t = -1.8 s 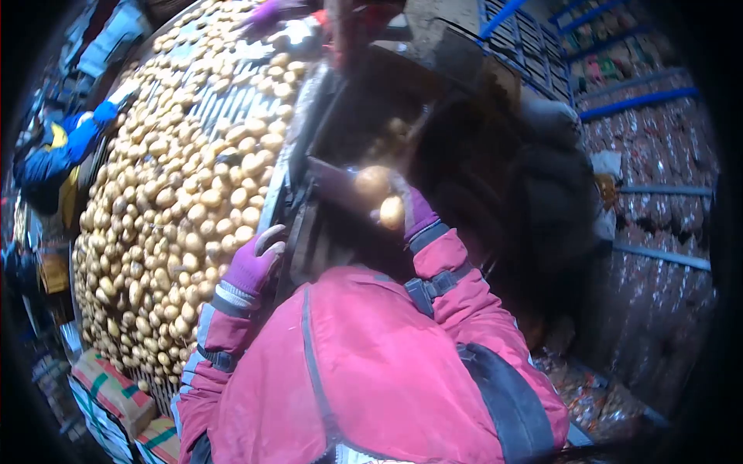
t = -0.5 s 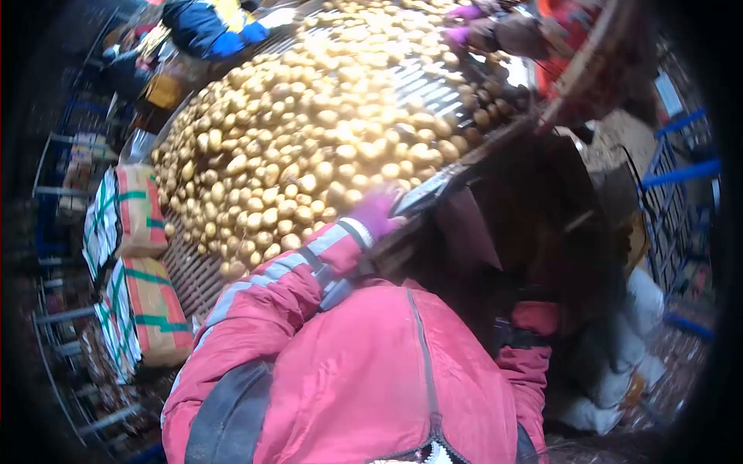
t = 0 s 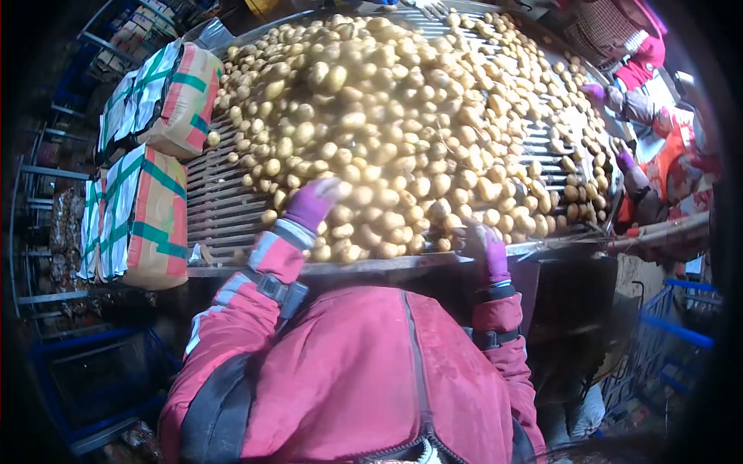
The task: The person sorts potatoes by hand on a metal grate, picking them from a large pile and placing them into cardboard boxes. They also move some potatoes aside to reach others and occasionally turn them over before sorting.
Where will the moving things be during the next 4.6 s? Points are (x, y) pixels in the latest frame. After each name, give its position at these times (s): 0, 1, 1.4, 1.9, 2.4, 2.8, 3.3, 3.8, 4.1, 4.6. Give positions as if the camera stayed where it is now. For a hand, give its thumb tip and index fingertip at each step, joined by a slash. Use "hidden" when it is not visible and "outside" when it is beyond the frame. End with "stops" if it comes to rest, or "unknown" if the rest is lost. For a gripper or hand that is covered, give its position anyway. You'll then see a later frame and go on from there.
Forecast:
yellow potato: hidden (325, 136) (370, 195) (372, 202) (403, 227) (514, 327) (527, 398) hidden hidden hidden
oval yellow potato: hidden (270, 87) (270, 87) (270, 93) (396, 185) (532, 308) (548, 392) hidden hidden hidden
left hand: (335, 193)/(339, 180) (333, 147)/(333, 123) (279, 97)/(276, 91) (277, 99)/(276, 92) (390, 204)/(395, 176) (489, 284)/(497, 266) (499, 298)/(503, 285) (478, 301)/(493, 292) (398, 223)/(404, 207) (325, 207)/(324, 177)
right hand: (463, 240)/(469, 221) (382, 171)/(375, 171) (375, 179)/(366, 183) (365, 184)/(363, 183) (400, 205)/(395, 202) (535, 299)/(517, 299) (554, 394)/(550, 387) (585, 371)/(583, 365) (542, 264)/(538, 254) (363, 193)/(358, 192)

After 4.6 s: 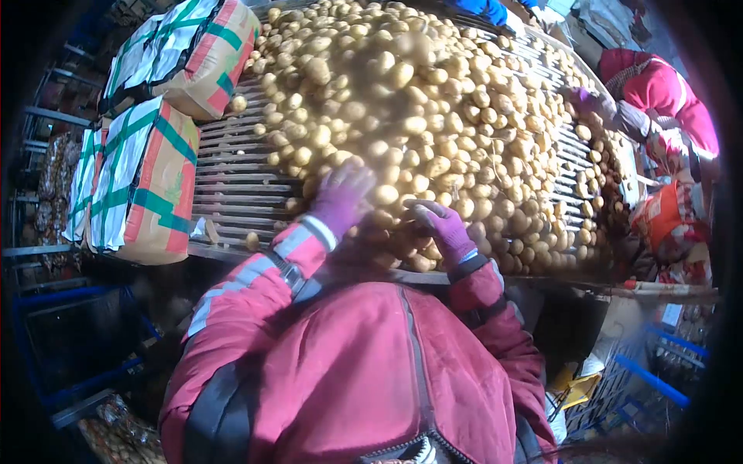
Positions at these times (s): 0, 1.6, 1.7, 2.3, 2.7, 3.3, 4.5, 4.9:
small round potato: hidden (389, 195) (393, 198) (406, 215) (469, 292) (531, 377) (504, 435) (510, 413)
large oval potato: hidden hidden (318, 63) (323, 132) (401, 181) (542, 357) (517, 430) hidden
left hand: (367, 210)/(371, 177) (337, 78)/(330, 62) (334, 71)/(322, 53) (316, 117)/(329, 109) (395, 163)/(415, 156) (498, 285)/(513, 268) (486, 282)/(503, 264) (486, 284)/(503, 263)
right hand: (421, 209)/(411, 204) (386, 193)/(380, 185) (383, 204)/(383, 189) (392, 212)/(385, 201) (425, 245)/(428, 220) (551, 365)/(543, 349) (519, 435)/(516, 433) (528, 405)/(523, 401)

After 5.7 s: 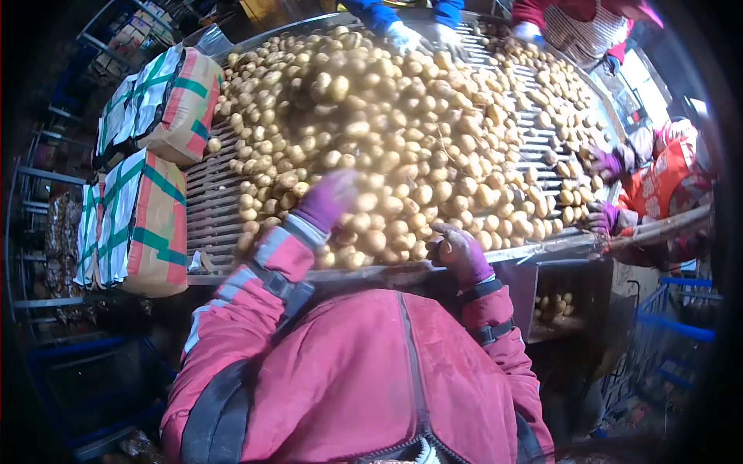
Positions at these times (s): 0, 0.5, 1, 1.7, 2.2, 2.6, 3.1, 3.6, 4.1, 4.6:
round yellow potato: hidden (321, 85) (310, 98) (392, 198) (426, 233) (467, 276) (552, 334) hidden hidden hidden
long yellow potato: hidden hidden hidden (385, 170) (421, 202) (501, 261) (569, 319) hidden hidden hidden
yellow potato: hidden hidden hidden hidden (346, 106) (476, 248) hidden hidden hidden hidden
left hand: (354, 193)/(357, 177) (320, 100)/(312, 85) (317, 106)/(313, 86) (330, 115)/(332, 96) (349, 112)/(348, 95) (480, 246)/(491, 227) (538, 319)/(550, 299) (386, 148)/(383, 120) (303, 128)/(300, 120) (355, 110)/(356, 98)
right hand: (443, 242)/(439, 226) (412, 227)/(409, 222) (374, 189)/(370, 181) (391, 170)/(382, 174) (426, 213)/(425, 197) (489, 249)/(466, 241) (581, 333)/(570, 315) (538, 253)/(536, 244) (425, 172)/(413, 171) (394, 128)/(378, 135)

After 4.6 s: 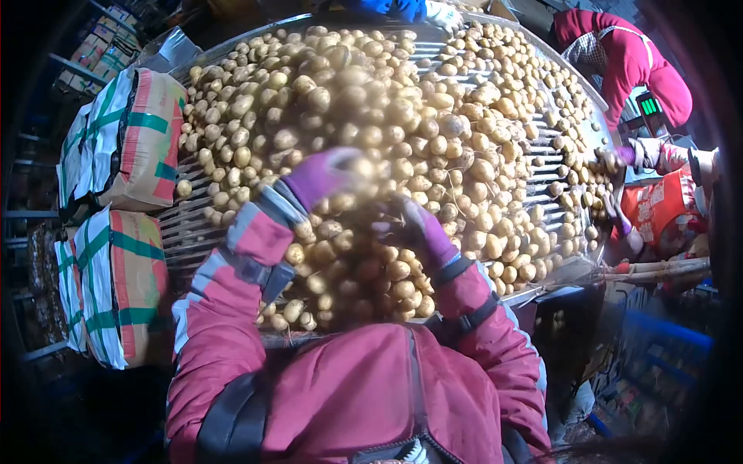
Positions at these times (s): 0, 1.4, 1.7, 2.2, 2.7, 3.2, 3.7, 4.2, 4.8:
oval yellow potato: (358, 169) (459, 277) (497, 324) hidden hidden hidden hidden hidden hidden
left hand: (356, 170)/(355, 148) (458, 258)/(466, 225) (468, 294)/(475, 270) (461, 286)/(466, 263) (373, 239)/(358, 193) (442, 190)/(444, 147) (485, 190)/(480, 151) (382, 215)/(367, 185) (375, 206)/(363, 178)
right hand: (409, 202)/(386, 200) (464, 257)/(456, 251) (504, 305)/(499, 297) (552, 317)/(553, 309) (418, 284)/(411, 254) (445, 227)/(434, 208) (491, 171)/(485, 168) (474, 172)/(472, 149) (500, 131)/(501, 113)

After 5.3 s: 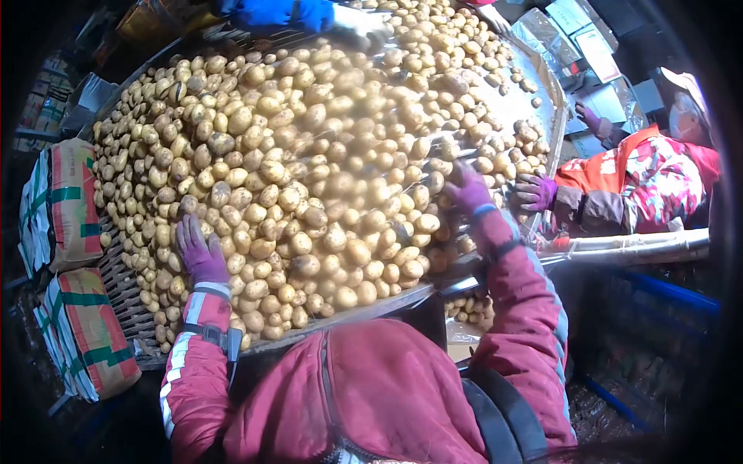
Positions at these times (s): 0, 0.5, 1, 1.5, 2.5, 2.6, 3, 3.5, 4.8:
handful of small potatoes: hidden hidden hidden hidden hidden hidden hidden (471, 222) (465, 314)
left hand: (212, 235)/(195, 215) (213, 235)/(195, 214) (213, 232)/(196, 213) (213, 230)/(195, 211) (213, 232)/(195, 211) (212, 232)/(195, 212) (212, 233)/(195, 212) (298, 176)/(292, 144) (455, 157)/(462, 150)
right hand: (442, 181)/(453, 159) (399, 149)/(401, 128) (477, 136)/(488, 124) (460, 130)/(465, 127) (434, 125)/(441, 120) (431, 126)/(437, 121) (433, 136)/(433, 132) (471, 215)/(463, 201) (474, 301)/(458, 290)

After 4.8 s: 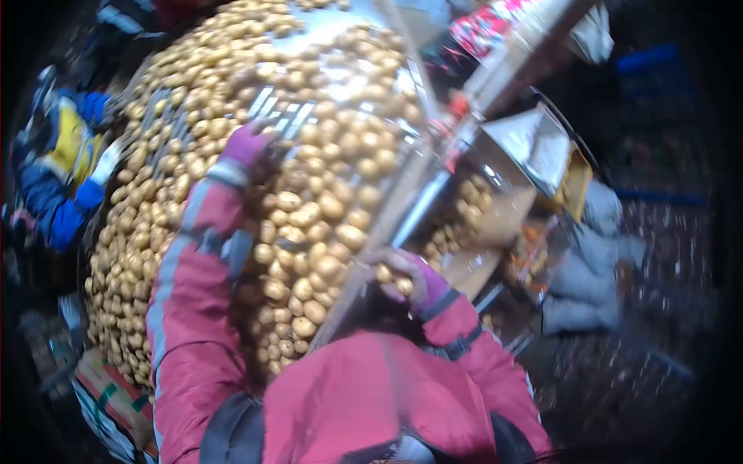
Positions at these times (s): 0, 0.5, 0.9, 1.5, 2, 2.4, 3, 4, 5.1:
handful of small potatoes: (395, 280) (454, 338) hidden hidden hidden hidden hidden hidden hidden
small brownish potato: (269, 135) (445, 253) hidden hidden hidden hidden hidden hidden hidden
left hand: (276, 140)/(280, 126) (446, 258)/(451, 239) (520, 312)/(532, 285) (328, 271)/(322, 245) (313, 197)/(314, 174) (242, 152)/(242, 140) (313, 163)/(312, 151) (253, 141)/(254, 134) (238, 122)/(239, 118)
right hand: (390, 261)/(370, 260) (454, 322)/(436, 322) (493, 328)/(480, 323) (527, 210)/(525, 204) (332, 221)/(323, 216) (328, 173)/(329, 165) (330, 197)/(328, 188) (286, 144)/(278, 147) (289, 162)/(281, 164)

